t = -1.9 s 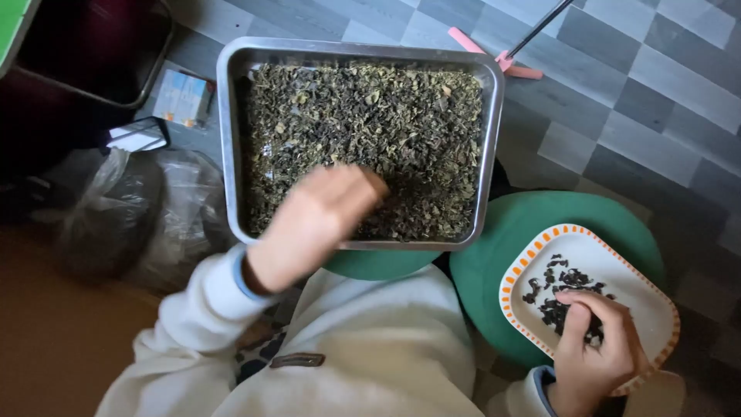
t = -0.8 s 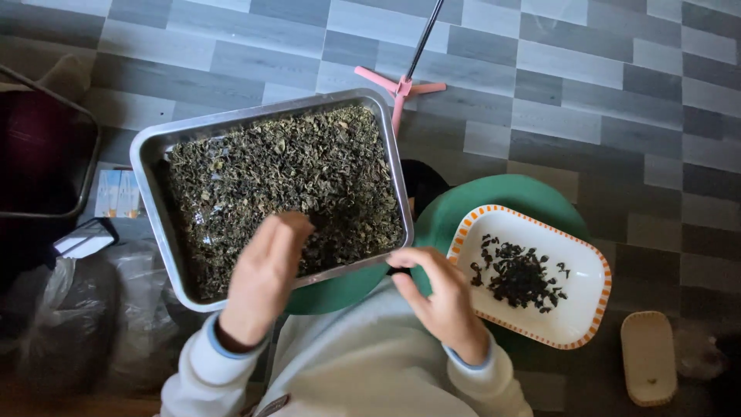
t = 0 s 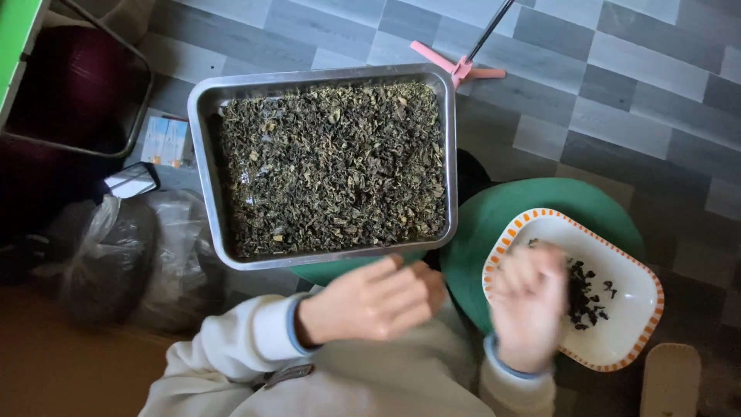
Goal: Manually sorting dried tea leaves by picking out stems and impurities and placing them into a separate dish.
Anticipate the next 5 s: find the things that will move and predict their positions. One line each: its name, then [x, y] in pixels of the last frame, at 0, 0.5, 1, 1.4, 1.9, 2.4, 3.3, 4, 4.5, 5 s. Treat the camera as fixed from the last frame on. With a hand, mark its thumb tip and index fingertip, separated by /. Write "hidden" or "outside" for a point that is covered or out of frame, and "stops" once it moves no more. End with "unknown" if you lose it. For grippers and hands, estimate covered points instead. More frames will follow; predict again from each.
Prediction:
left hand: [429, 304]/[428, 300] [378, 158]/[363, 164] [391, 158]/[407, 125] [374, 126]/[381, 123] [369, 119]/[364, 115] [374, 159]/[381, 150] [371, 231]/[375, 234] [300, 130]/[312, 117] [318, 138]/[328, 124] [317, 135]/[328, 124]
right hand: [548, 252]/[541, 283] [624, 281]/[599, 288] [590, 276]/[578, 277] [587, 271]/[574, 276] [580, 269]/[571, 273] [494, 258]/[492, 260] [383, 225]/[375, 219] [384, 221]/[389, 206] [379, 236]/[383, 222] [379, 236]/[384, 222]

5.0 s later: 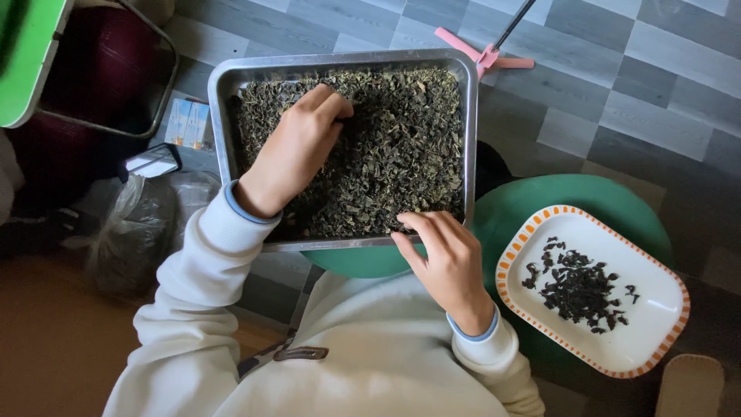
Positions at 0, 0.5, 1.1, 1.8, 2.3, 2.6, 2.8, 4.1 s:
left hand: [336, 126]/[347, 115] [330, 153]/[315, 148] [411, 244]/[400, 252] [405, 275]/[407, 273] [324, 152]/[341, 150] [331, 124]/[346, 116] [323, 134]/[359, 116] [325, 139]/[325, 133]
right hand: [393, 231]/[399, 216] [397, 236]/[396, 214] [421, 215]/[381, 204] [558, 253]/[538, 284] [623, 268]/[610, 289] [610, 271]/[596, 273] [605, 275]/[591, 274] [566, 273]/[560, 272]

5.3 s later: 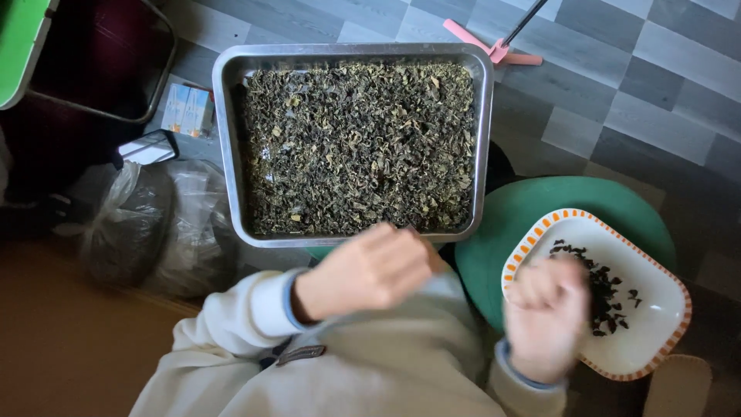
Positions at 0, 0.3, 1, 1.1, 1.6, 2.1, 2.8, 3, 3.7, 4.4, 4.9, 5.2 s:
dark tea leaf piece: hidden hidden hidden hidden hidden hidden [380, 135] [380, 157] hidden hidden hidden hidden
left hand: [434, 268]/[411, 278] [369, 149]/[376, 149] [375, 131]/[373, 130] [371, 137]/[374, 127] [370, 134]/[370, 130] [360, 152]/[385, 131] [368, 138]/[375, 133] [375, 160]/[379, 151] [490, 272]/[502, 259] [482, 309]/[493, 300] [444, 238]/[437, 236] [441, 162]/[435, 158]
right hand: [564, 273]/[563, 293] [673, 305]/[646, 314] [656, 300]/[625, 292] [645, 296]/[621, 288] [609, 289]/[596, 280] [591, 284]/[582, 278] [578, 281]/[570, 278] [564, 282]/[549, 280] [491, 242]/[460, 226] [510, 263]/[500, 269] [631, 303]/[610, 300] [632, 305]/[616, 294]

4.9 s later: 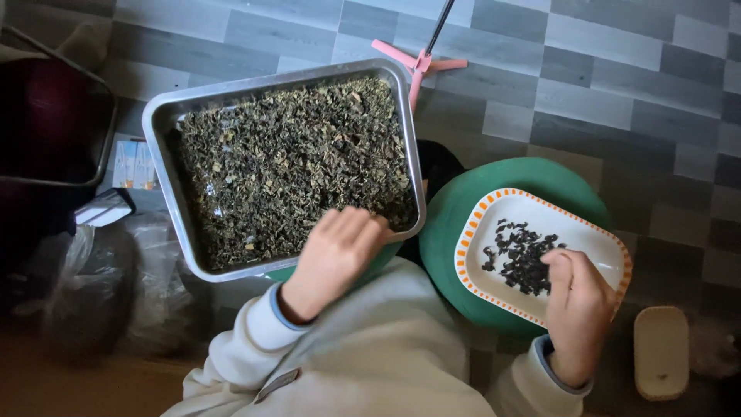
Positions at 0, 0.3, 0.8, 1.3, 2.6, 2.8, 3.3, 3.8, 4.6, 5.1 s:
left hand: [386, 231]/[378, 231] [367, 162]/[361, 159] [350, 136]/[351, 125] [364, 155]/[354, 154] [266, 142]/[276, 139] [278, 147]/[285, 143] [260, 168]/[295, 161] [413, 277]/[418, 266] [409, 285]/[416, 265] [326, 226]/[313, 208]
right hand: [563, 257]/[547, 259] [558, 258]/[545, 251] [535, 276]/[532, 266] [515, 270]/[514, 265] [558, 261]/[558, 250] [522, 259]/[521, 250] [492, 258]/[490, 253] [408, 259]/[404, 236] [417, 272]/[426, 260] [578, 256]/[572, 252]

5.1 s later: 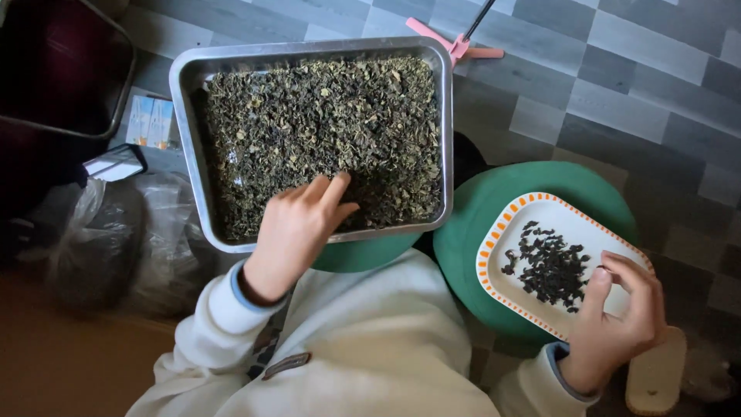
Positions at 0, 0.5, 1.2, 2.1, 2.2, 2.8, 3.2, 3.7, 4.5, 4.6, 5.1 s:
left hand: [352, 206]/[342, 186] [372, 182]/[364, 171] [388, 184]/[379, 182] [406, 220]/[403, 222] [410, 223]/[408, 223] [383, 205]/[373, 198] [368, 201]/[382, 192] [331, 143]/[336, 157] [372, 207]/[370, 207] [370, 209]/[371, 206] [360, 204]/[379, 187]
right hand: [612, 266]/[606, 261] [562, 252]/[556, 248] [495, 254]/[493, 248] [411, 219]/[405, 209] [414, 221]/[407, 216] [620, 271]/[616, 267] [601, 265]/[595, 263] [593, 264]/[583, 261] [582, 265]/[575, 263] [585, 264]/[576, 262] [565, 259]/[560, 258]

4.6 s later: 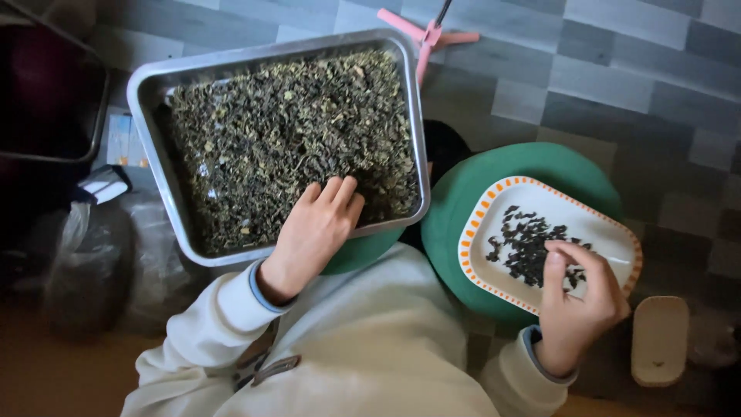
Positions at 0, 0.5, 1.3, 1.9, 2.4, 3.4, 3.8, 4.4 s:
left hand: [349, 209]/[350, 206] [337, 206]/[353, 187] [342, 187]/[346, 181] [315, 239]/[279, 179] [322, 216]/[316, 139] [297, 165]/[301, 149] [283, 129]/[284, 105] [245, 122]/[256, 83]
right hand: [566, 246]/[557, 244] [543, 243]/[538, 242] [414, 193]/[367, 176] [656, 264]/[621, 281] [628, 263]/[602, 266] [600, 257]/[574, 264] [589, 251]/[573, 261] [587, 252]/[570, 258]

